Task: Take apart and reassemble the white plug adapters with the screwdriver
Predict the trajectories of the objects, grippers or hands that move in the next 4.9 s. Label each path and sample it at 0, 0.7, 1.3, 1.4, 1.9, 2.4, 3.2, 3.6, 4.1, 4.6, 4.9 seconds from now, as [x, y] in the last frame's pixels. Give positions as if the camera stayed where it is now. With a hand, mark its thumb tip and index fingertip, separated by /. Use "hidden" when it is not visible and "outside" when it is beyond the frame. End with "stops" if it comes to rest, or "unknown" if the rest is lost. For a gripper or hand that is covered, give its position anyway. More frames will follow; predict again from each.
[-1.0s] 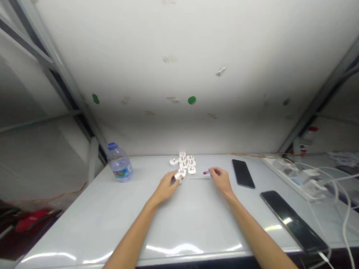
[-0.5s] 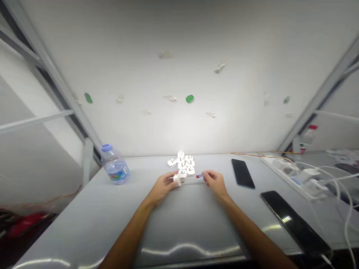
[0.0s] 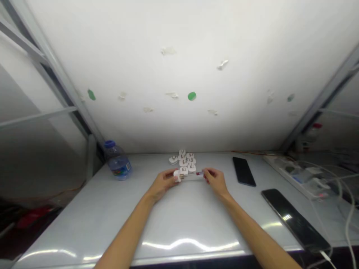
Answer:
small purple-handled screwdriver: [197, 173] [194, 176] [196, 174] [195, 175] [196, 175] [200, 173] [205, 171] [201, 181] [203, 181] [207, 172] [208, 176]
white plug adapter: [178, 176] [176, 175] [178, 176] [177, 176] [178, 176] [178, 176] [194, 178] [191, 180] [197, 181] [202, 173] [203, 174]
white plug cover: hidden hidden hidden hidden hidden hidden hidden hidden [180, 177] [175, 177] [172, 178]
left hand: [179, 177]/[180, 170] [179, 177]/[178, 169] [180, 178]/[179, 170] [180, 178]/[180, 170] [181, 178]/[180, 170] [181, 178]/[179, 169] [196, 181]/[195, 171] [193, 186]/[193, 178] [183, 181]/[183, 176] [178, 177]/[178, 169] [184, 177]/[185, 172]
right hand: [203, 169]/[202, 174] [199, 174]/[199, 175] [198, 174]/[198, 174] [199, 171]/[198, 175] [197, 175]/[197, 173] [201, 172]/[202, 174] [204, 171]/[204, 168] [193, 185]/[190, 180] [197, 188]/[195, 179] [202, 177]/[202, 171] [202, 179]/[201, 171]

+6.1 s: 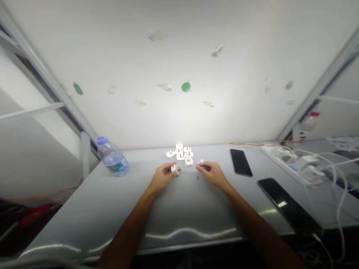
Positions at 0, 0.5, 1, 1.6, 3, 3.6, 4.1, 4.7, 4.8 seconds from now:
small purple-handled screwdriver: [199, 166] [196, 166] [195, 168] [194, 168] [195, 168] [195, 168] [198, 168] [192, 181] [193, 181]
white plug adapter: [176, 170] [177, 169] [176, 168] [175, 168] [176, 169] [176, 170] [176, 168] [188, 173] [189, 174]
left hand: [179, 172]/[177, 163] [178, 171]/[179, 163] [177, 168]/[178, 164] [177, 168]/[179, 164] [177, 169]/[178, 164] [179, 170]/[178, 164] [179, 169]/[176, 161] [189, 175]/[189, 168] [188, 173]/[187, 166]
right hand: [197, 167]/[196, 168] [195, 166]/[195, 170] [196, 163]/[196, 169] [196, 164]/[197, 168] [196, 165]/[196, 167] [195, 167]/[194, 170] [198, 169]/[198, 165] [187, 180]/[183, 170] [188, 179]/[185, 167]

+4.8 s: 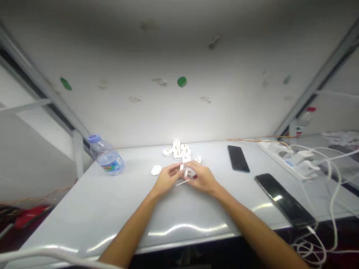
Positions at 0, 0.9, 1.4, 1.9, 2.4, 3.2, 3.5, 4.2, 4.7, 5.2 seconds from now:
small purple-handled screwdriver: [190, 179] [202, 167] [202, 158] [203, 157] [199, 159] [194, 163] stops
white plug adapter: [187, 172] [197, 163] stops
white plug adapter: [186, 158] [186, 158] [182, 163] [187, 162] [180, 163] [176, 165] [173, 164] stops
white plug cover: [182, 167] [164, 170] [164, 170] [164, 170] hidden hidden hidden hidden hidden hidden
left hand: [185, 171]/[185, 164] [187, 170]/[190, 161] [182, 168]/[179, 167] [192, 169]/[185, 158] [181, 169]/[182, 160] [177, 165]/[177, 159] [174, 163]/[175, 156] [175, 165]/[176, 159] stops
right hand: [185, 177]/[182, 165] [198, 167]/[196, 159] [201, 160]/[197, 155] [201, 156]/[201, 157] [198, 157]/[200, 161] [197, 157]/[197, 163] [194, 160]/[194, 165] [194, 161]/[196, 164] [194, 161]/[196, 161] [196, 159]/[196, 163]

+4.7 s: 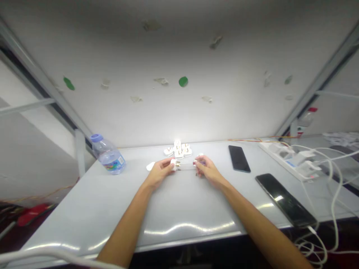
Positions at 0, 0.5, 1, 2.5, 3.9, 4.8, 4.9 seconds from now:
white plug adapter: [175, 164] [174, 165] [174, 165] [172, 162] [193, 167] [196, 164] [196, 164]
white plug adapter: [179, 153] [179, 153] [179, 153] [179, 153] [179, 153] [177, 160] [176, 160]
right hand: [195, 161]/[196, 161] [196, 158]/[196, 163] [193, 164]/[194, 162] [190, 166]/[195, 167] [193, 171]/[191, 163] [195, 162]/[196, 162] [199, 158]/[200, 158]

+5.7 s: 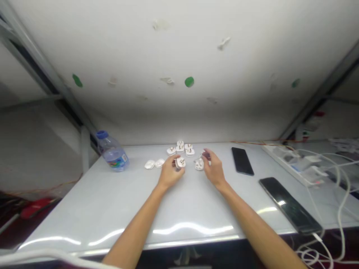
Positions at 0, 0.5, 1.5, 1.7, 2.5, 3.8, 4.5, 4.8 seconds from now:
small purple-handled screwdriver: [203, 156] [200, 157] [199, 160] [198, 160] [196, 162] [196, 163] stops
right hand: [204, 157]/[202, 150] [201, 156]/[204, 152] [200, 157]/[202, 156] [200, 157]/[202, 157] [198, 162]/[199, 160] [197, 162]/[199, 161] [195, 164]/[195, 164] [196, 167]/[196, 165]

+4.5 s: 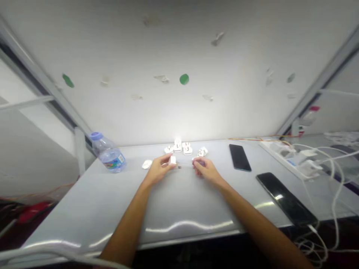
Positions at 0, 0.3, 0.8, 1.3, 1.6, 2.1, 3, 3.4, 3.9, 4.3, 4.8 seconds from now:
small purple-handled screwdriver: [194, 162] [195, 163] [195, 161] [195, 172] [196, 169] [198, 169] [203, 159] [201, 156] [197, 158] [197, 158] [192, 162]
white plug adapter: [173, 160] [172, 161] [174, 160] [184, 168] [189, 169] [191, 165] stops
white plug adapter: [188, 150] [188, 150] [188, 150] [188, 150] [188, 150] [188, 150] [187, 150] [181, 157] [177, 162] [176, 161] [173, 162]
white plug cover: hidden hidden hidden hidden [181, 163] [166, 169] [164, 174] stops
left hand: [178, 165]/[175, 155] [177, 166]/[175, 155] [178, 164]/[175, 154] [188, 174]/[188, 164] [184, 165]/[183, 162] [164, 162]/[167, 165] [186, 156]/[188, 150] [181, 162]/[180, 160] [179, 166]/[177, 157] [180, 164]/[178, 155] [176, 165]/[174, 155]
right hand: [193, 162]/[193, 163] [194, 165]/[193, 164] [194, 164]/[195, 161] [187, 175]/[184, 165] [189, 175]/[187, 164] [194, 171]/[189, 163] [201, 160]/[197, 154] [201, 155]/[202, 154] [199, 155]/[198, 158] [199, 154]/[198, 158] [194, 159]/[194, 163]

